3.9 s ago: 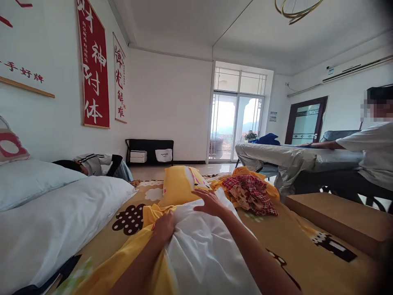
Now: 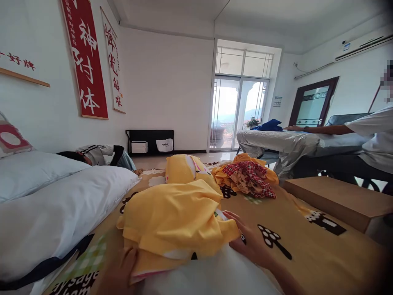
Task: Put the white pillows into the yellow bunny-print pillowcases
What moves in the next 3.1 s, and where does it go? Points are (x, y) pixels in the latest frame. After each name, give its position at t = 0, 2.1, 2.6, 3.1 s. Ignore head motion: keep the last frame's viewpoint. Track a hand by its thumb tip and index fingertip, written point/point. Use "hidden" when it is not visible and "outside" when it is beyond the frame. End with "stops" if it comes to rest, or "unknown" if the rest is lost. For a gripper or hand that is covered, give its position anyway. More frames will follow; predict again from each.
white pillow: (206, 277) (202, 239) (188, 223) (180, 228)
yellow bunny-print pillowcase: (175, 223) (165, 210) (150, 192) (152, 197)
right hand: (227, 240)/(222, 218) (220, 199)/(214, 201) (202, 184)/(201, 184) (196, 191)/(195, 187)

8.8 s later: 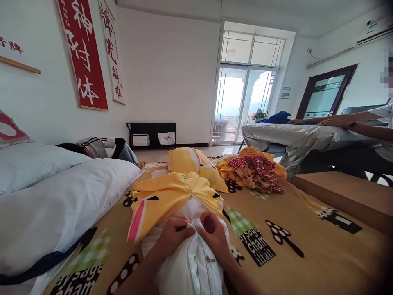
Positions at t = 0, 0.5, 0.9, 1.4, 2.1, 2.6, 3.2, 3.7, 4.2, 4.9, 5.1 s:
white pillow: (189, 254) (189, 245) (186, 240) (185, 230) (194, 244) (190, 243) (186, 237) (187, 240) (168, 255) (160, 246) (155, 247)
yellow bunny-print pillowcase: (173, 195) (173, 195) (172, 192) (173, 188) (176, 200) (177, 199) (173, 196) (175, 158) (176, 180) (178, 180) (160, 185)
left hand: (196, 228)/(189, 239) (190, 214)/(185, 225) (163, 215)/(166, 207) (159, 205)/(161, 202) (174, 240)/(173, 228) (170, 229)/(176, 215) (163, 219)/(171, 216) (141, 241)/(140, 234) (132, 238)/(129, 216) (129, 206)/(132, 204) (121, 217)/(127, 217)
right hand: (197, 224)/(203, 221) (180, 283)/(173, 251) (191, 256)/(181, 237) (182, 227)/(168, 210) (188, 253)/(186, 223) (200, 217)/(207, 200) (205, 214)/(198, 205) (177, 163)/(172, 164) (139, 202)/(138, 199) (157, 238)/(154, 224) (145, 198)/(143, 187)

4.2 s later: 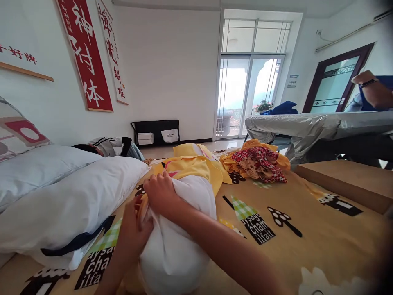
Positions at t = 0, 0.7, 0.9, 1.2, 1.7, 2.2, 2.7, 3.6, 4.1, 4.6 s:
white pillow: (178, 231) (171, 224) (167, 226) (157, 229) (140, 227) (161, 183) (189, 246) (178, 247) (174, 226) (184, 192)
yellow bunny-print pillowcase: (181, 170) (183, 171) (168, 174) (160, 178) (144, 177) (170, 224) (196, 199) (211, 270) (188, 266) (192, 241)
left hand: (147, 218)/(144, 201) (142, 194)/(145, 192) (139, 200)/(142, 200) (117, 218)/(117, 215) (93, 244)/(90, 248) (102, 178)/(95, 183) unknown
right hand: (150, 190)/(150, 188) (168, 218)/(165, 208) (155, 187)/(153, 178) (161, 202)/(155, 197) (181, 191)/(182, 184) (207, 153)/(204, 152) (245, 232)/(229, 218) (238, 239)/(232, 228) (243, 228)/(258, 229) (235, 192)/(248, 195)

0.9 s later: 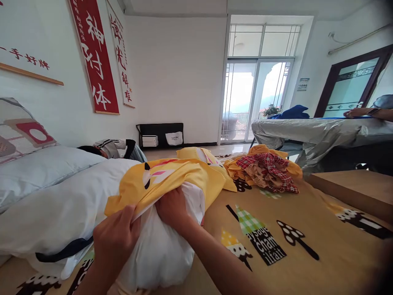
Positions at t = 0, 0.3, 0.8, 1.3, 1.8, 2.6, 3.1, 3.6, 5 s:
white pillow: (163, 238) (152, 242) (136, 236) (159, 190) (187, 261) (173, 265) (170, 238) (182, 202) (185, 226)
yellow bunny-print pillowcase: (166, 182) (159, 184) (143, 182) (165, 237) (197, 209) outside (184, 289) (188, 261) (192, 263)
left hand: (133, 209)/(137, 209) (110, 226)/(111, 222) (85, 252)/(82, 256) (98, 182)/(90, 188) unknown
right hand: (153, 194)/(151, 184) (158, 211)/(151, 206) (181, 198)/(182, 190) (209, 160)/(206, 158) (250, 251)/(232, 232) (241, 261)/(235, 246) (247, 249)/(265, 250) (239, 206)/(254, 209) (272, 231)/(283, 246)

